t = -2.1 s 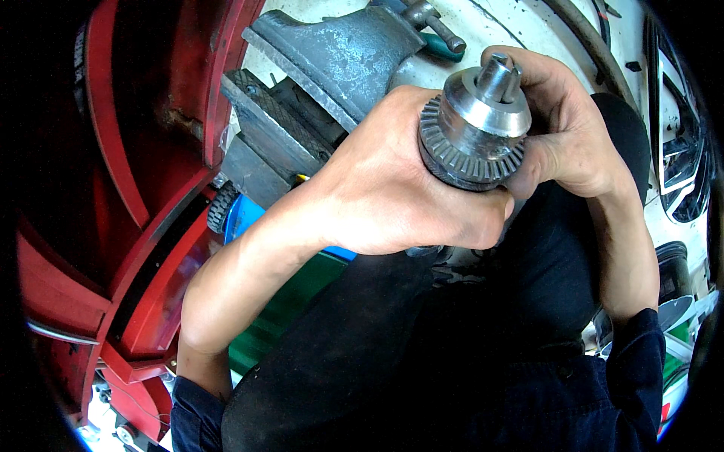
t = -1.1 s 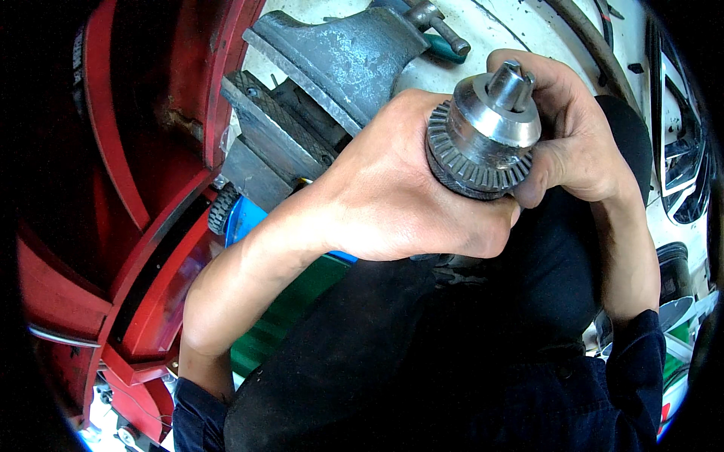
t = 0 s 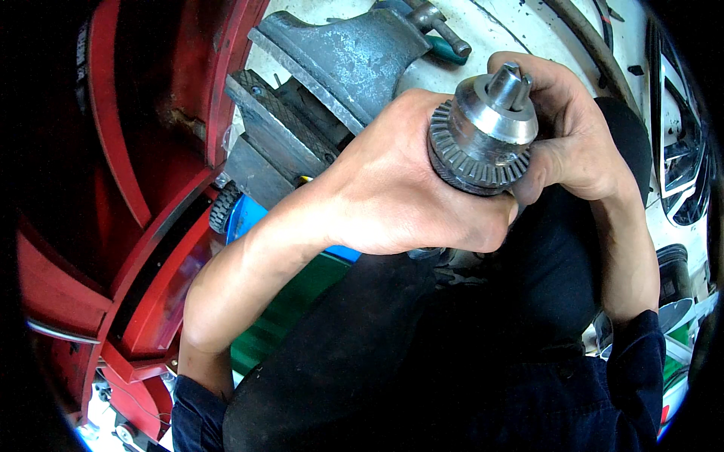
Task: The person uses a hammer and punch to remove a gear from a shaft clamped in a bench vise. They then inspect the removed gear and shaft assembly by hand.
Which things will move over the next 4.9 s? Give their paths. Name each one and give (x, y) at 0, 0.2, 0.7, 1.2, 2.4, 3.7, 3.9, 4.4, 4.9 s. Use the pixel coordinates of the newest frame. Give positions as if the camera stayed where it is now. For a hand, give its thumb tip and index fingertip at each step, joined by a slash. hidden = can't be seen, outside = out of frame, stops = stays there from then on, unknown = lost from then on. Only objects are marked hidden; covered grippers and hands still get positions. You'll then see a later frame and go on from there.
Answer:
metal drill chuck with shaft assembly: (484, 133) (484, 135) (487, 139) (489, 143) (504, 264) (491, 310) stops
left hand: (494, 224)/(496, 187) (490, 223)/(490, 189) (497, 233)/(503, 181) (493, 242)/(506, 176) (511, 291)/(523, 234) (500, 316)/(496, 282) stops
right hand: (508, 226)/(475, 106) (509, 225)/(476, 109) (508, 229)/(475, 117) (506, 232)/(477, 123) (528, 285)/(522, 194) (521, 305)/(512, 240) stops

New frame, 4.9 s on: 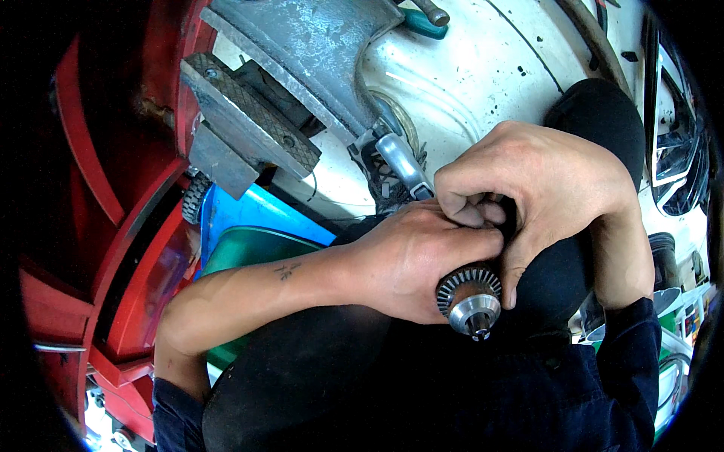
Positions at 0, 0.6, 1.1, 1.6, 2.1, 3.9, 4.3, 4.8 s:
metal drill chuck with shaft assembly: (472, 302) (472, 294) (471, 298) (473, 300) (473, 301) (469, 309) (536, 268) (484, 139)
left hand: (482, 306)/(478, 271) (481, 307)/(482, 267) (473, 318)/(474, 275) (474, 319)/(472, 277) (466, 318)/(473, 279) (469, 319)/(476, 280) (514, 300)/(513, 271) (472, 180)/(453, 169)

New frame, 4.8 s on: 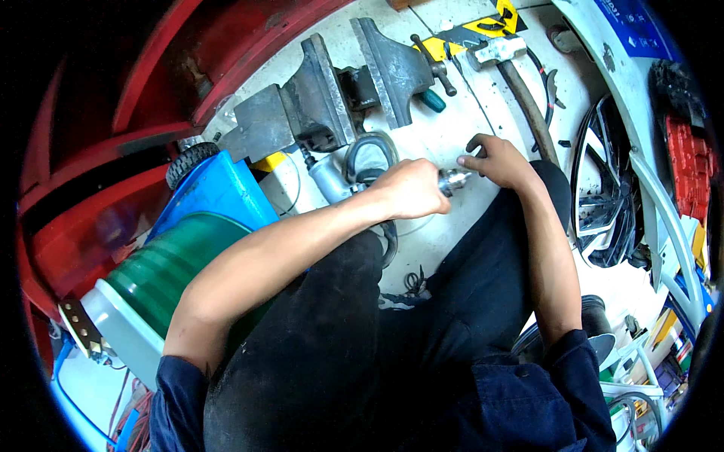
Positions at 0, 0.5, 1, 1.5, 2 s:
metal drill chuck with shaft assembly: (451, 181) (416, 153) (412, 153) (415, 148) (407, 177)
green-handled screwdriver: (432, 101) (432, 101) (443, 107) (476, 107) (481, 166)
left hand: (438, 208)/(423, 202) (417, 173)/(409, 151) (412, 161)/(390, 154) (409, 163)/(398, 145) (390, 154)/(388, 155)
right hand: (461, 161)/(473, 149) (459, 126)/(467, 124) (445, 115)/(467, 106) (480, 120)/(490, 105) (489, 191)/(504, 164)

